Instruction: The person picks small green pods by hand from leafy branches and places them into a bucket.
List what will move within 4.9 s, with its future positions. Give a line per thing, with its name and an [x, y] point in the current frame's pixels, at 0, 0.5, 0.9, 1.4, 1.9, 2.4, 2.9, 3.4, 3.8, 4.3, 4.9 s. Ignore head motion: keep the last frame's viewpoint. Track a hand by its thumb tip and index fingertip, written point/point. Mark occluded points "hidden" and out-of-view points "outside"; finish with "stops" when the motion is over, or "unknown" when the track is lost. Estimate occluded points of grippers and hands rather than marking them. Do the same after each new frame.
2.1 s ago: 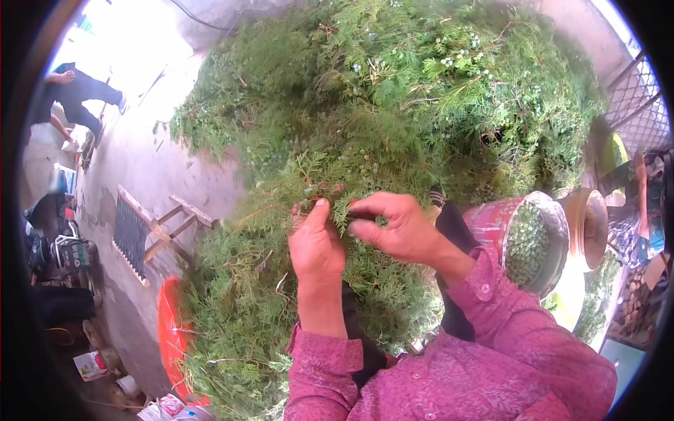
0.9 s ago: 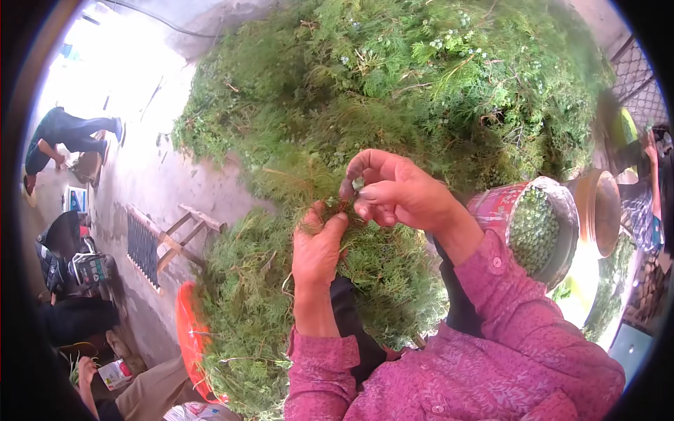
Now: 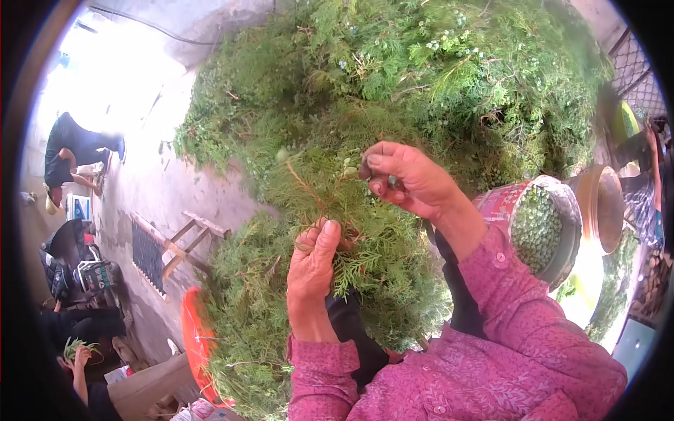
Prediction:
green cypress sprig with pods: [329, 208] [346, 201] [332, 193] [331, 198] [304, 221] [316, 216] [302, 237] [310, 236] [318, 242] [329, 241] [301, 244]
handful of small green pods: [390, 183] hidden hidden hidden hidden hidden [366, 184] [363, 200] [360, 213] [368, 211] [377, 209]
left hand: [331, 226]/[339, 224] [350, 228]/[371, 234] [332, 215]/[341, 202] [329, 216]/[342, 225] [299, 223]/[307, 234] [301, 227]/[311, 229] [281, 236]/[287, 259] [300, 239]/[302, 242] [304, 249]/[298, 245] [328, 253]/[323, 250] [278, 239]/[287, 248]
right hand: [374, 157]/[370, 158] [365, 167]/[360, 160] [365, 168]/[359, 150] [367, 170]/[363, 159] [353, 184]/[340, 170] [350, 195]/[336, 180] [357, 162]/[357, 176] [329, 208]/[329, 216] [334, 198]/[327, 200] [333, 239]/[337, 239] [353, 191]/[341, 195]

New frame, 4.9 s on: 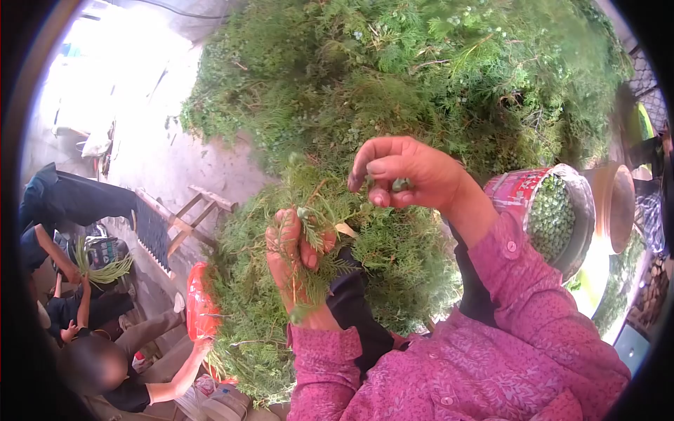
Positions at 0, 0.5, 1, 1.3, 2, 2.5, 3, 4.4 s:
green cypress sprig with pods: [314, 221] [314, 216] [332, 222] [340, 221] [371, 241] [398, 378] [236, 415] hidden
handful of small green pods: [399, 185] [383, 195] [362, 191] [369, 190] [385, 189] hidden hidden hidden
left hand: [288, 215]/[297, 224] [289, 207]/[299, 225] [312, 200]/[322, 207] [330, 204]/[335, 212] [363, 244]/[357, 246] [396, 385]/[395, 386] outside/[226, 412] [325, 222]/[312, 210]
right hand: [374, 164]/[360, 168] [355, 175]/[346, 180] [342, 202]/[335, 186] [347, 188]/[346, 188] [356, 154]/[345, 169] [416, 337]/[413, 325] [607, 219]/[606, 208] [423, 207]/[412, 186]

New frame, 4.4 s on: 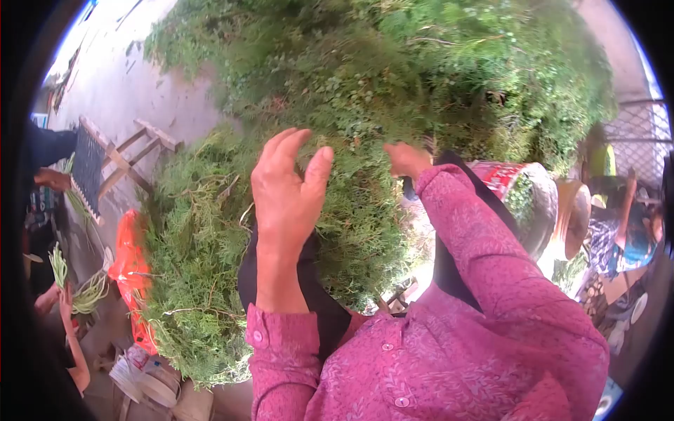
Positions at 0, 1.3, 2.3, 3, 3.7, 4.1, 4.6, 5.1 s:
green cypress sprig with pods: hidden [362, 375] outside outside outside outside [392, 411] [391, 408]
handful of small green pods: hidden hidden hidden hidden [443, 418] [434, 400] [424, 378] [421, 392]
left hand: [322, 151]/[301, 136] [353, 389]/[356, 367] outside/[411, 416] outside/[407, 413] outside/[411, 418] outside outside/[387, 408] outside/[379, 401]
right hand: [396, 172]/[388, 149] [431, 373]/[423, 357] [460, 409]/[445, 395] [453, 345]/[448, 346] outside/[427, 417] [463, 381]/[455, 383] [407, 402]/[399, 382] [477, 397]/[467, 391]

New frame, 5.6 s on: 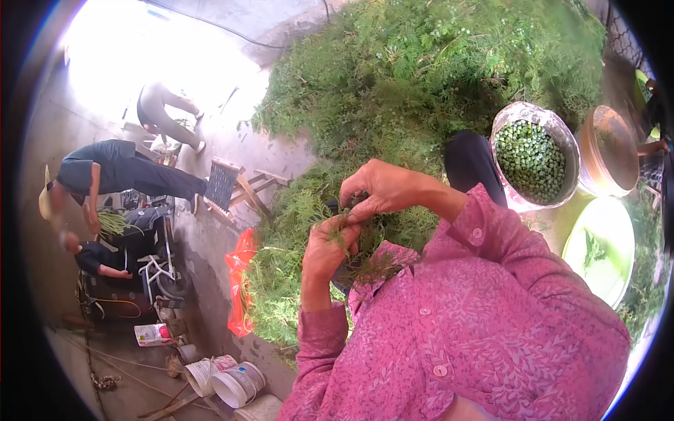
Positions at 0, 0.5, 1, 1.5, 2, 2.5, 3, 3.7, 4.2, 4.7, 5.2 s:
green cypress sprig with pods: [353, 229] [358, 232] [364, 212] [245, 260] hidden hidden hidden hidden hidden hidden hidden
bushy cypress sprig with pods: hidden hidden hidden hidden hidden [389, 129] [389, 129] [389, 129] [389, 129] [383, 126] [370, 103]
handful of small green pods: [358, 198] [367, 180] [375, 163] hidden hidden hidden hidden hidden hidden hidden hidden
left hand: [358, 226]/[361, 225] [354, 223]/[358, 218] [346, 197]/[350, 188] [244, 254]/[242, 251] [291, 223]/[273, 210] [350, 133]/[339, 122] [348, 131]/[337, 120] [349, 133]/[338, 123] [348, 130]/[337, 124] [347, 139]/[337, 127] [349, 132]/[341, 125]
right hand: [355, 220]/[346, 202] [348, 201]/[351, 196] [367, 147]/[373, 156] [534, 134]/[535, 124] [473, 89]/[468, 87] [421, 154]/[424, 151] [424, 162]/[425, 160] [438, 150]/[441, 150] [429, 153]/[428, 155] [379, 131]/[382, 139] [370, 107]/[373, 107]

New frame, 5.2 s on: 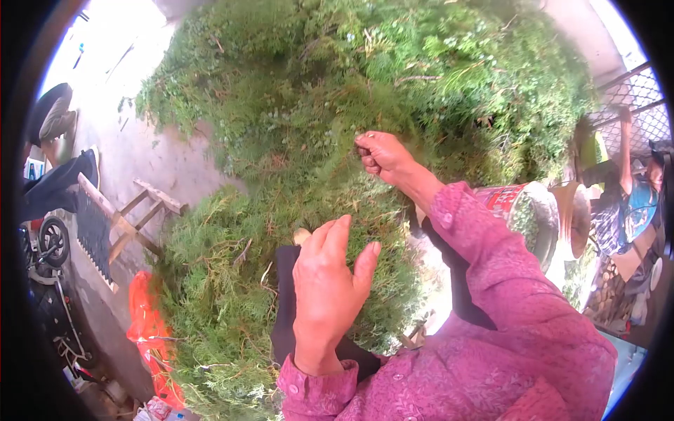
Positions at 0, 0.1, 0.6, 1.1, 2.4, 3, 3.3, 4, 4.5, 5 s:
bushy cypress sprig with pods: [353, 132] [355, 116] [374, 188] [371, 182] [379, 195] [378, 205] [376, 206] [383, 207] [363, 222] [395, 213]
handful of small green pods: hidden hidden hidden hidden hidden [492, 135] [486, 143] [471, 163] [459, 177] hidden
left hand: [370, 248]/[343, 217] [385, 237]/[355, 212] [342, 196]/[332, 190] [345, 186]/[335, 178] [338, 199]/[317, 181] [359, 203]/[335, 184] [359, 203]/[336, 185] [364, 201]/[343, 183] [339, 212]/[317, 193] [388, 215]/[371, 192]
right hand: [356, 140]/[362, 144] [368, 129]/[370, 134] [380, 282]/[377, 266] [466, 170]/[461, 145] [439, 165]/[426, 174] [494, 117]/[487, 119] [443, 183]/[430, 174] [408, 228]/[399, 197] [452, 165]/[443, 160] [436, 190]/[418, 174]

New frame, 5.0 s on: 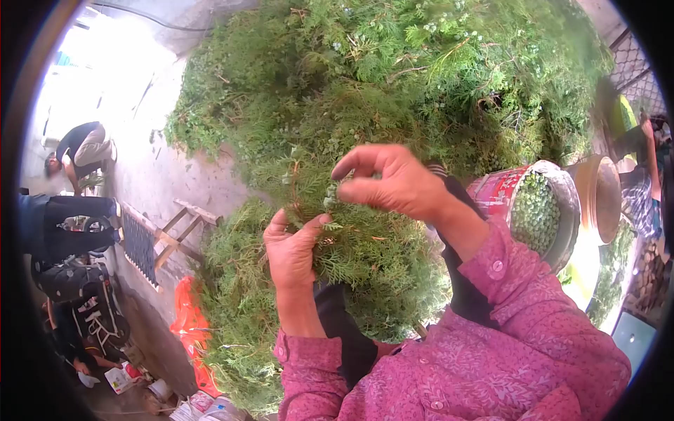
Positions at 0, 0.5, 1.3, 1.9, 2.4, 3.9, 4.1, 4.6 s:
bushy cypress sprig with pods: [324, 216] [331, 214] [326, 244] [326, 243] [327, 243] [343, 229] [351, 227] [265, 330]
handful of small green pods: hidden hidden [381, 171] [376, 196] [394, 143] [359, 196] [362, 179] [557, 200]
left hand: [326, 217]/[310, 200] [342, 222]/[330, 202] [310, 244]/[295, 215] [314, 244]/[299, 213] [319, 240]/[300, 225] [340, 241]/[327, 241] [352, 231]/[351, 225] [240, 331]/[244, 320]
right hand: [340, 196]/[339, 181] [343, 209]/[350, 195] [379, 153]/[370, 153] [346, 178]/[339, 189] [382, 128]/[378, 135] [353, 205]/[342, 188] [351, 193]/[349, 187] [567, 183]/[560, 167]

